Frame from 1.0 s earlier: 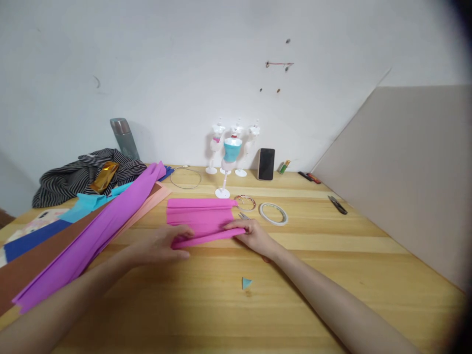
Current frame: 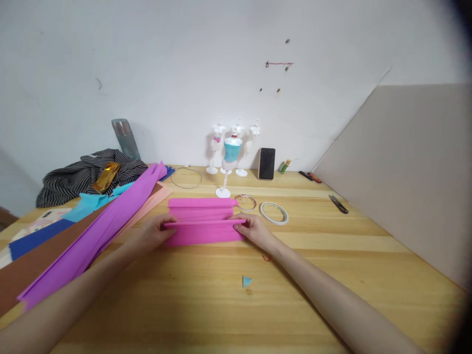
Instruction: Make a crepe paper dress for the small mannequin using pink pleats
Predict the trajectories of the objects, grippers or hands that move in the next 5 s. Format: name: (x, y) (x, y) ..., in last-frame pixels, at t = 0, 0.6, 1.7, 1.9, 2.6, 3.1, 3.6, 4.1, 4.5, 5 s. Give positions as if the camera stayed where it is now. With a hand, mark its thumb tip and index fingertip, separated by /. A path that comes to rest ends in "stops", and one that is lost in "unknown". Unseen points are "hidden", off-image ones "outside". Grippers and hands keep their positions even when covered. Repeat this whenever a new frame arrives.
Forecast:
blue thread snips: (256, 226) (256, 226) (256, 226) (256, 226) (256, 226) (256, 226) (249, 218) (247, 217) (247, 217) (237, 208)
left hand: (177, 229)/(178, 231) (178, 233)/(175, 214) (207, 246)/(205, 250) (206, 239)/(204, 243) (209, 238)/(210, 230) (207, 242)/(203, 221) (208, 242)/(208, 223) (214, 254)/(213, 247) (206, 244)/(209, 245) (195, 224)/(198, 226)
right hand: (234, 227)/(226, 222) (235, 229)/(228, 211) (236, 227)/(228, 216) (237, 227)/(228, 216) (216, 254)/(207, 230) (229, 232)/(225, 225) (255, 221)/(253, 220) (251, 219)/(251, 226) (245, 215)/(256, 225) (233, 215)/(239, 222)

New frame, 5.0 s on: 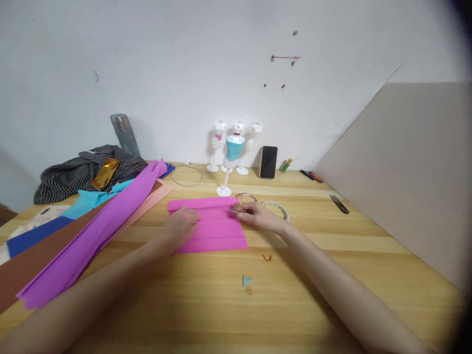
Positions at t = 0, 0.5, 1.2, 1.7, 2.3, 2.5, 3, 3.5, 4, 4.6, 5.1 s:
pink crepe paper sheet: (207, 225) (208, 226) (207, 225) (207, 226) (207, 233) (206, 236) (208, 230) (208, 231) (208, 232) (207, 230) (203, 228)
blue thread snips: (241, 210) (243, 218) (243, 226) (240, 223) (259, 265) (258, 270) (259, 246) (252, 227) (251, 229) (261, 223) (264, 251)
left hand: (195, 223)/(199, 225) (194, 224)/(196, 224) (195, 226)/(194, 231) (193, 231)/(188, 226) (181, 262)/(182, 271) (183, 277)/(192, 281) (184, 252)/(179, 253) (189, 237)/(179, 234) (185, 221)/(185, 226) (181, 236)/(178, 217) (176, 234)/(181, 212)
right hand: (235, 215)/(240, 222) (238, 226)/(238, 225) (239, 231)/(234, 228) (235, 230)/(234, 229) (251, 264)/(250, 272) (252, 271)/(254, 283) (247, 250)/(253, 254) (242, 238)/(246, 236) (243, 236)/(246, 236) (251, 228)/(256, 232) (262, 252)/(264, 260)

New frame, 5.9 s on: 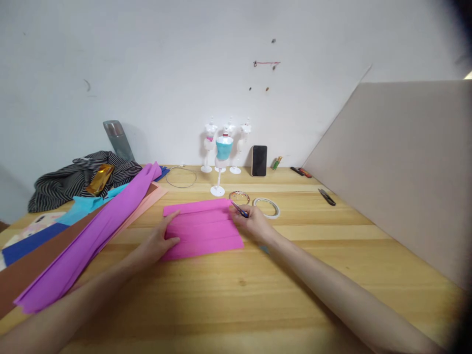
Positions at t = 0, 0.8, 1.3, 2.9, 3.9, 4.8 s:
pink crepe paper sheet: (201, 229) (199, 225) (200, 225) (197, 230) (187, 227) (188, 226)
blue thread snips: (241, 210) (227, 237) (226, 240) (234, 242) (228, 257) (225, 228)
left hand: (176, 237)/(179, 211) (198, 252)/(204, 235) (199, 262)/(207, 239) (185, 208)/(186, 205) (171, 189)/(173, 185) (176, 244)/(175, 250)
right hand: (232, 214)/(226, 213) (224, 240)/(215, 238) (227, 240)/(215, 236) (235, 241)/(232, 246) (233, 252)/(223, 257) (225, 233)/(220, 233)

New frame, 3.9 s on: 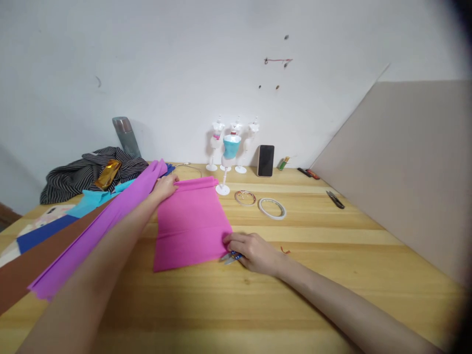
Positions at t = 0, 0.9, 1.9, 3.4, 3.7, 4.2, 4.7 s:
pink crepe paper sheet: (192, 224) (193, 223) (194, 211) (200, 240) (200, 241) (199, 238) (197, 229)
blue thread snips: (233, 256) (230, 227) (229, 199) (249, 237) (239, 235) (238, 237) (239, 230)
left hand: (177, 187)/(179, 183) (181, 241)/(180, 246) (176, 202)/(174, 206) (183, 270)/(176, 278) (179, 261)/(176, 269) (177, 259)/(176, 263) (169, 248)/(168, 250)
right hand: (238, 251)/(228, 256) (230, 232)/(225, 232) (226, 206)/(230, 208) (239, 245)/(240, 246) (232, 240)/(230, 242) (231, 239)/(233, 243) (231, 233)/(231, 237)

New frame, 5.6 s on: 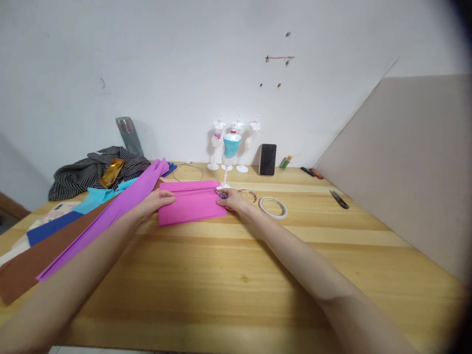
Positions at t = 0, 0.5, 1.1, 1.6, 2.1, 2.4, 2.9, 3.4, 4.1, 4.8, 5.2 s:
pink crepe paper sheet: (191, 203) (192, 202) (192, 203) (194, 216) (192, 223) (192, 221) (191, 221) (191, 218) (190, 221) stops
blue thread snips: (222, 194) (224, 192) (227, 198) (232, 215) (232, 229) (231, 230) (234, 234) (229, 226) (225, 225) (223, 222) (224, 221)
left hand: (176, 199)/(176, 200) (175, 205)/(170, 203) (174, 204)/(169, 205) (171, 222)/(170, 207) (167, 233)/(169, 216) (165, 230)/(169, 215) (208, 264)/(213, 238) (204, 237)/(207, 231) (204, 244)/(205, 227) (203, 243)/(199, 231) (204, 245)/(196, 233)
right hand: (215, 204)/(215, 195) (216, 202)/(223, 199) (221, 204)/(219, 197) (222, 221)/(219, 212) (228, 236)/(219, 216) (228, 236)/(219, 218) (225, 239)/(218, 224) (222, 231)/(221, 229) (224, 239)/(226, 232) (220, 238)/(220, 229) (214, 241)/(213, 227)

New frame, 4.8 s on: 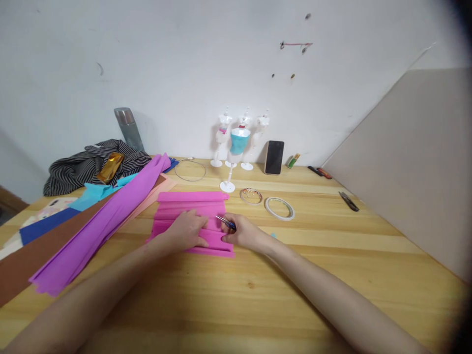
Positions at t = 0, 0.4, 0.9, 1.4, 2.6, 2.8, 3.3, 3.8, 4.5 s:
pink crepe paper sheet: (192, 222) (192, 222) (192, 223) (193, 223) (196, 215) (195, 214) (194, 213) (193, 211) (193, 221)
blue thread snips: (227, 223) (229, 222) (230, 222) (229, 224) (229, 218) (236, 211) (233, 223) (236, 219) (238, 217)
left hand: (206, 245)/(202, 231) (207, 246)/(199, 234) (205, 245)/(201, 233) (203, 229)/(198, 232) (198, 234)/(194, 237) (198, 230)/(192, 231) (200, 226)/(192, 229) (201, 225)/(194, 234) (204, 247)/(206, 245)
right hand: (224, 240)/(224, 231) (218, 243)/(217, 228) (221, 235)/(228, 235) (220, 237)/(225, 235) (222, 230)/(222, 227) (226, 218)/(224, 216) (227, 229)/(215, 214) (223, 225)/(229, 226) (227, 223)/(223, 223)

